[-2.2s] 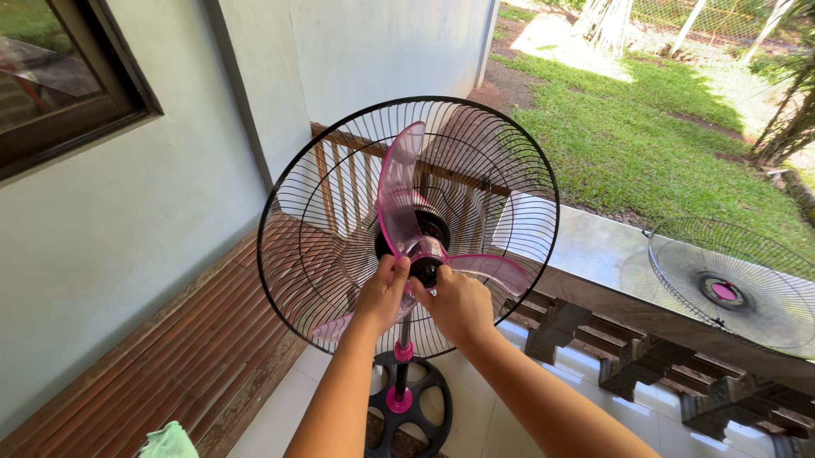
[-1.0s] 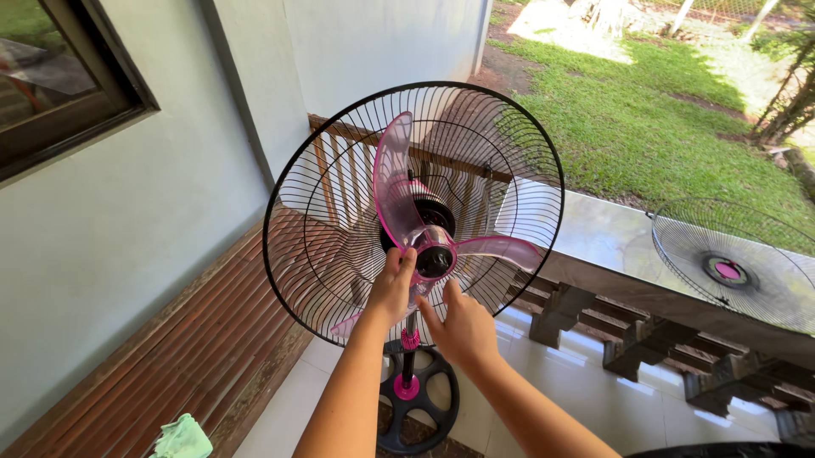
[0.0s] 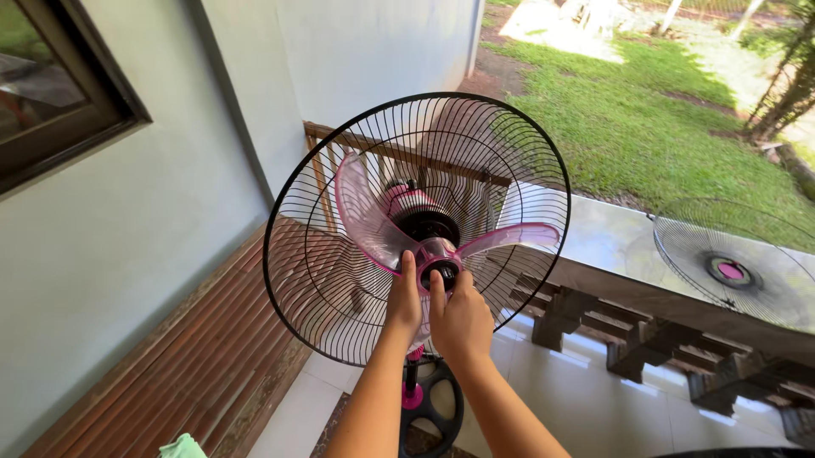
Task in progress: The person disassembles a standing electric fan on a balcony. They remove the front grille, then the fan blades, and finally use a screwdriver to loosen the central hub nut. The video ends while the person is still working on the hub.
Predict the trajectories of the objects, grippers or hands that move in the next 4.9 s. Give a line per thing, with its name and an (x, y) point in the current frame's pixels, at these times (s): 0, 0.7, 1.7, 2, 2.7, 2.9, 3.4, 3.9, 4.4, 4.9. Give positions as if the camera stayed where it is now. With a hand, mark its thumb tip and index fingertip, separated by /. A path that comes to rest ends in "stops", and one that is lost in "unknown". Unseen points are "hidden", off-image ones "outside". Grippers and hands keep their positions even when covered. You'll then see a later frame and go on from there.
black blade retaining cap: (441, 275) (446, 279) (443, 275) (451, 273) (458, 275) (454, 274) (445, 279) (442, 279) (448, 274) (443, 280)
left hand: (406, 255)/(431, 258) (417, 262)/(434, 272) (416, 258)/(428, 255) (417, 257)/(430, 250) (425, 270)/(435, 264) (423, 270)/(436, 267) (413, 268)/(425, 259) (412, 266)/(426, 259) (417, 269)/(429, 265) (415, 273)/(433, 267)
right hand: (436, 278)/(455, 292) (444, 270)/(443, 290) (440, 263)/(454, 264) (452, 264)/(462, 262) (465, 263)/(462, 271) (465, 264)/(464, 273) (444, 269)/(461, 268) (440, 268)/(456, 271) (447, 266)/(457, 268) (449, 266)/(457, 281)

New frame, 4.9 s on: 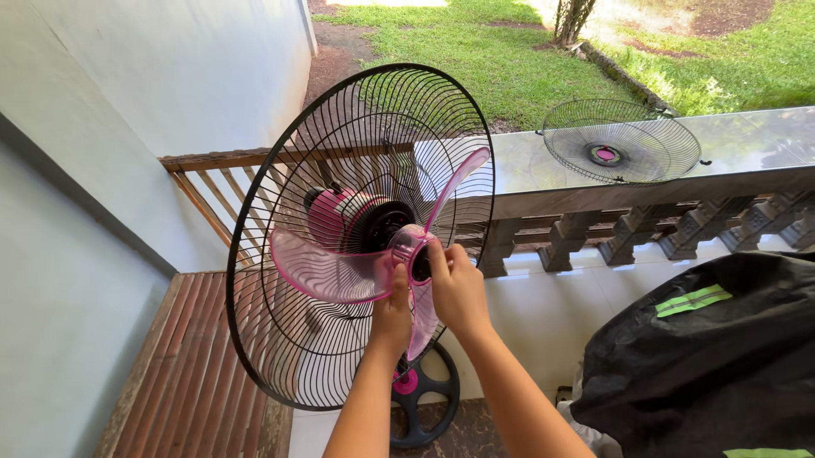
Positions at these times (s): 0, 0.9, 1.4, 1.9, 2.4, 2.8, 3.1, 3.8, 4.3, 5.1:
black blade retaining cap: (425, 263) (429, 262) (432, 257) (435, 251) (438, 249) (436, 253) stops
left hand: (399, 268)/(409, 255) (411, 280)/(393, 258) (420, 274)/(395, 256) (411, 272)/(389, 259) (414, 272)/(392, 254) (417, 271)/(394, 252) (414, 273)/(393, 256) (409, 275)/(390, 256) (409, 277)/(391, 257) (417, 277)/(395, 258)
right hand: (432, 248)/(440, 258) (427, 274)/(443, 254) (433, 271)/(448, 245) (430, 267)/(446, 239) (434, 267)/(449, 231) (434, 268)/(450, 246) (432, 273)/(445, 246) (430, 273)/(446, 248) (427, 269)/(442, 245) (431, 266)/(446, 257)

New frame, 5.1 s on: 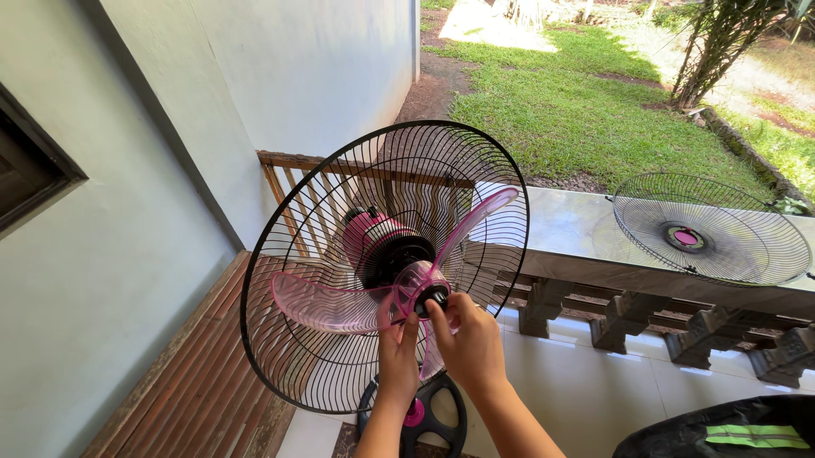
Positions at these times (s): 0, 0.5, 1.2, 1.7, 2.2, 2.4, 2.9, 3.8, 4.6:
left hand: (413, 315)/(400, 290) (414, 324)/(397, 306) (425, 331)/(414, 314) (423, 330)/(416, 313) (420, 331)/(412, 310) (424, 330)/(414, 310) (421, 322)/(418, 298) (427, 319)/(417, 302) (443, 325)/(436, 312)
right hand: (426, 307)/(445, 303) (426, 311)/(448, 295) (428, 316)/(449, 302) (431, 296)/(441, 319) (445, 288)/(430, 328) (448, 289)/(437, 323) (431, 317)/(452, 292) (451, 295)/(447, 321) (461, 304)/(454, 301)

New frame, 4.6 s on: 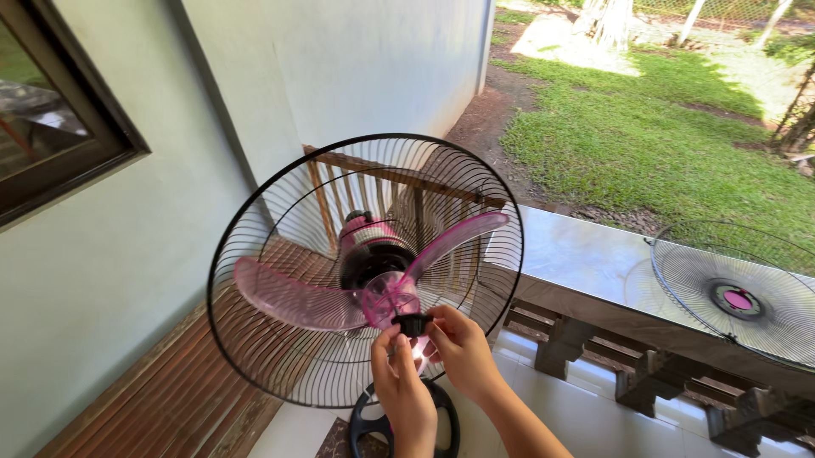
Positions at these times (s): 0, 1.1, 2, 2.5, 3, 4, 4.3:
black blade retaining cap: (411, 324) (704, 299) (754, 328) (750, 332) (765, 335) stops
left hand: (400, 342)/(401, 328) (694, 309)/(678, 300) (753, 340)/(736, 318) (761, 321)/(748, 304) (753, 309)/(739, 287) (551, 301)/(521, 264) (479, 309)/(448, 271)
right hand: (428, 325)/(423, 321) (718, 309)/(716, 297) (767, 338)/(768, 331) (763, 345)/(762, 337) (764, 307)/(769, 299) (566, 293)/(569, 266) (501, 303)/(504, 272)

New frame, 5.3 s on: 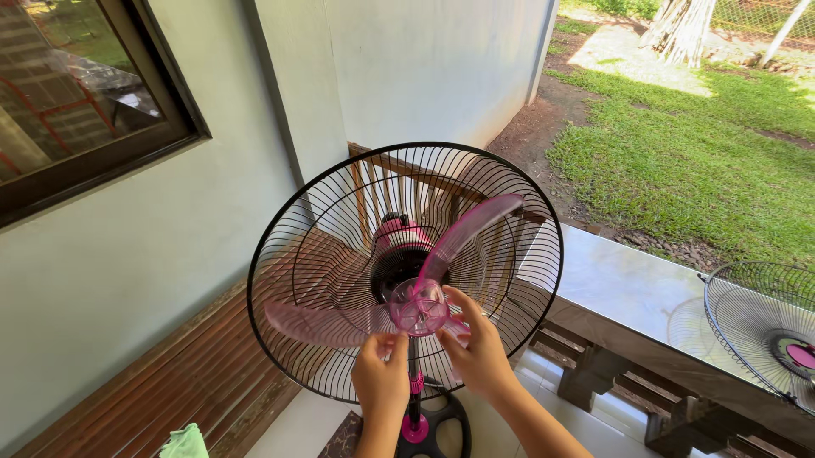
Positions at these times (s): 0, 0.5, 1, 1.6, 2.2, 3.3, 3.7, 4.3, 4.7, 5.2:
translucent pink three-blade fan rotor: (418, 307) (420, 306) (421, 314) (434, 337) (510, 337) (814, 366) outside outside outside outside
left hand: (404, 332)/(397, 340) (417, 331)/(420, 326) (414, 333)/(418, 330) (428, 358)/(424, 345) (501, 361)/(496, 348) outside/(786, 362) (753, 422)/(750, 417) (799, 386)/(803, 384) (812, 371)/(803, 362) outside/(808, 348)
right hand: (437, 331)/(445, 287) (435, 316)/(443, 282) (438, 321)/(442, 291) (455, 346)/(458, 313) (540, 358)/(543, 324) outside outside outside outside outside

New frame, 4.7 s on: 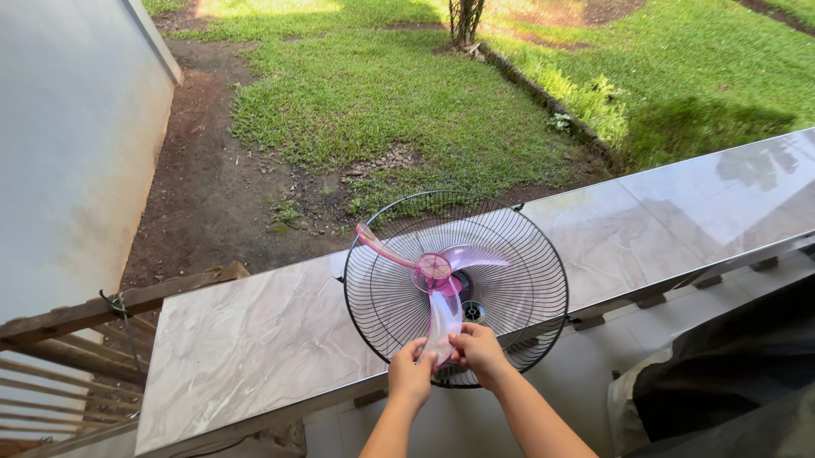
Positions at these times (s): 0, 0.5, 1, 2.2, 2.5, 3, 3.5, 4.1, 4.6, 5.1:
translucent pink three-blade fan rotor: (434, 271) (442, 260) (444, 262) (452, 282) stops
left hand: (433, 355)/(429, 343) (435, 361)/(421, 334) (433, 371)/(419, 339) outside outside unknown
right hand: (451, 336)/(447, 333) (453, 324)/(450, 321) (457, 330)/(464, 320) outside outside unknown

